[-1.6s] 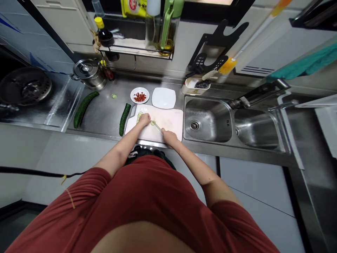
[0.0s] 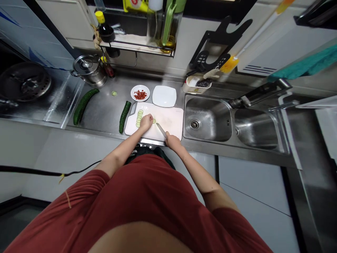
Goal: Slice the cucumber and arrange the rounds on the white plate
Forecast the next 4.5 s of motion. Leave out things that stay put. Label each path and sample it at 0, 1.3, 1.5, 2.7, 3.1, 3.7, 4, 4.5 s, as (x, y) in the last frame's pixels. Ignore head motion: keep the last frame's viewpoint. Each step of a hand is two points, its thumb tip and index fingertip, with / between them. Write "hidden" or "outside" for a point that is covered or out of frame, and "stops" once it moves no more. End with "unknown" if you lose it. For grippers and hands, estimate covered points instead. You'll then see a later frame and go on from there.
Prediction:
cleaver with black handle: (162, 130) (178, 125) (180, 125) (180, 120) stops
white rectangular plate: (164, 96) (164, 96) (164, 96) (164, 96) (165, 96) (165, 97) (162, 103) (159, 118)
thin cucumber slice: (154, 121) (137, 126) (138, 124) hidden hidden hidden hidden hidden
left hand: (152, 120)/(153, 120) (136, 126)/(136, 125) (137, 124)/(138, 122) unknown
right hand: (167, 140)/(166, 135) (178, 129)/(180, 124) (180, 127)/(182, 122) (176, 115)/(179, 114) (171, 107)/(172, 106) unknown

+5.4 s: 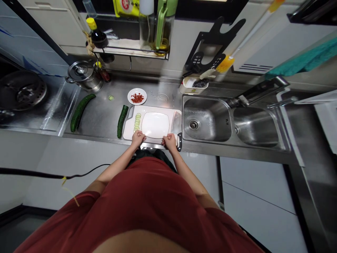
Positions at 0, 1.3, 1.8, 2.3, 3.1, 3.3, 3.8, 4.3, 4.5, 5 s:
thin cucumber slice: hidden (136, 132) (146, 121) (154, 117) (155, 115) (154, 114) (155, 111) (156, 115) stops
left hand: (145, 135)/(142, 133) (135, 133)/(134, 132) (145, 121)/(143, 119) (153, 115)/(151, 113) (155, 114)/(152, 109) (155, 115)/(152, 108) (155, 113)/(151, 105) (156, 116)/(154, 111) (155, 118)/(155, 113) (154, 116)/(156, 113)

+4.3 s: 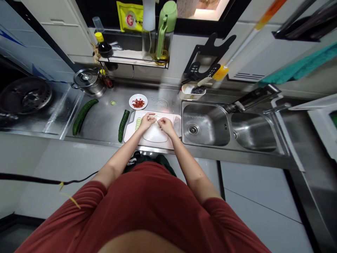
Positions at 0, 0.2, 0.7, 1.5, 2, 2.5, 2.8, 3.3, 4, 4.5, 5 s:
left hand: (156, 121)/(155, 115) (155, 123)/(155, 118) (154, 121)/(156, 117) (155, 121)/(156, 118) (155, 121)/(156, 119) (156, 122)/(157, 120) (155, 122)/(157, 120) (156, 121)/(157, 120) (154, 122)/(156, 121) (149, 123)/(150, 121) (135, 132)/(134, 130)

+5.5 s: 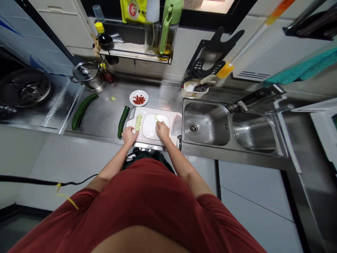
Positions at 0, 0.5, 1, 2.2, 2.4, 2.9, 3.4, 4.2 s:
thin cucumber slice: (137, 130) (137, 129) (146, 121) (154, 117) (153, 114) (153, 113) (153, 114) (157, 116)
left hand: (138, 131)/(134, 129) (137, 130)/(135, 130) (145, 120)/(144, 119) (154, 115)/(154, 111) (155, 116)/(153, 109) (156, 116)/(153, 107) (155, 115)/(151, 111) (154, 116)/(153, 114)
right hand: (158, 125)/(157, 123) (157, 129)/(156, 126) (158, 123)/(157, 120) (157, 117)/(157, 118) (157, 117)/(157, 118) (157, 117)/(158, 119) (157, 114)/(160, 116) (161, 114)/(160, 114)

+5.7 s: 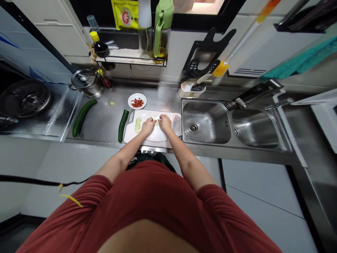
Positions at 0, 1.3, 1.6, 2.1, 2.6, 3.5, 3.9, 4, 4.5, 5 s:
left hand: (154, 124)/(156, 122) (154, 125)/(157, 123) (154, 124)/(156, 123) (154, 124)/(156, 123) (154, 125)/(157, 123) (154, 125)/(156, 123) (153, 125)/(156, 123) (153, 125)/(156, 123) (151, 123)/(154, 120) (134, 128)/(136, 125)
right hand: (159, 120)/(160, 119) (159, 123)/(160, 121) (159, 123)/(160, 121) (158, 123)/(159, 121) (158, 124)/(160, 120) (157, 124)/(159, 121) (158, 124)/(159, 123) (159, 124)/(159, 123) (161, 125)/(161, 122) (164, 132)/(163, 129)

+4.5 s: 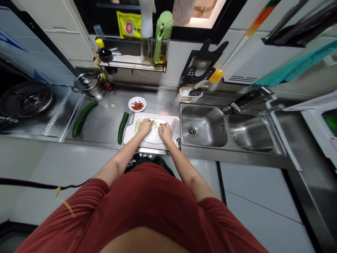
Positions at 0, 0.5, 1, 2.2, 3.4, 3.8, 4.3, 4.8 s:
thin cucumber slice: (136, 132) (136, 132) (136, 133) (139, 129) (156, 124) stops
left hand: (151, 125)/(153, 123) (134, 129)/(135, 127) (137, 134)/(134, 132) (137, 128)/(137, 127) (155, 123)/(154, 123) (155, 123)/(154, 122) (154, 123)/(154, 123) (155, 119)/(157, 129)
right hand: (160, 128)/(160, 124) (163, 134)/(162, 131) (158, 136)/(156, 132) (160, 134)/(158, 131) (158, 120)/(158, 123) stops

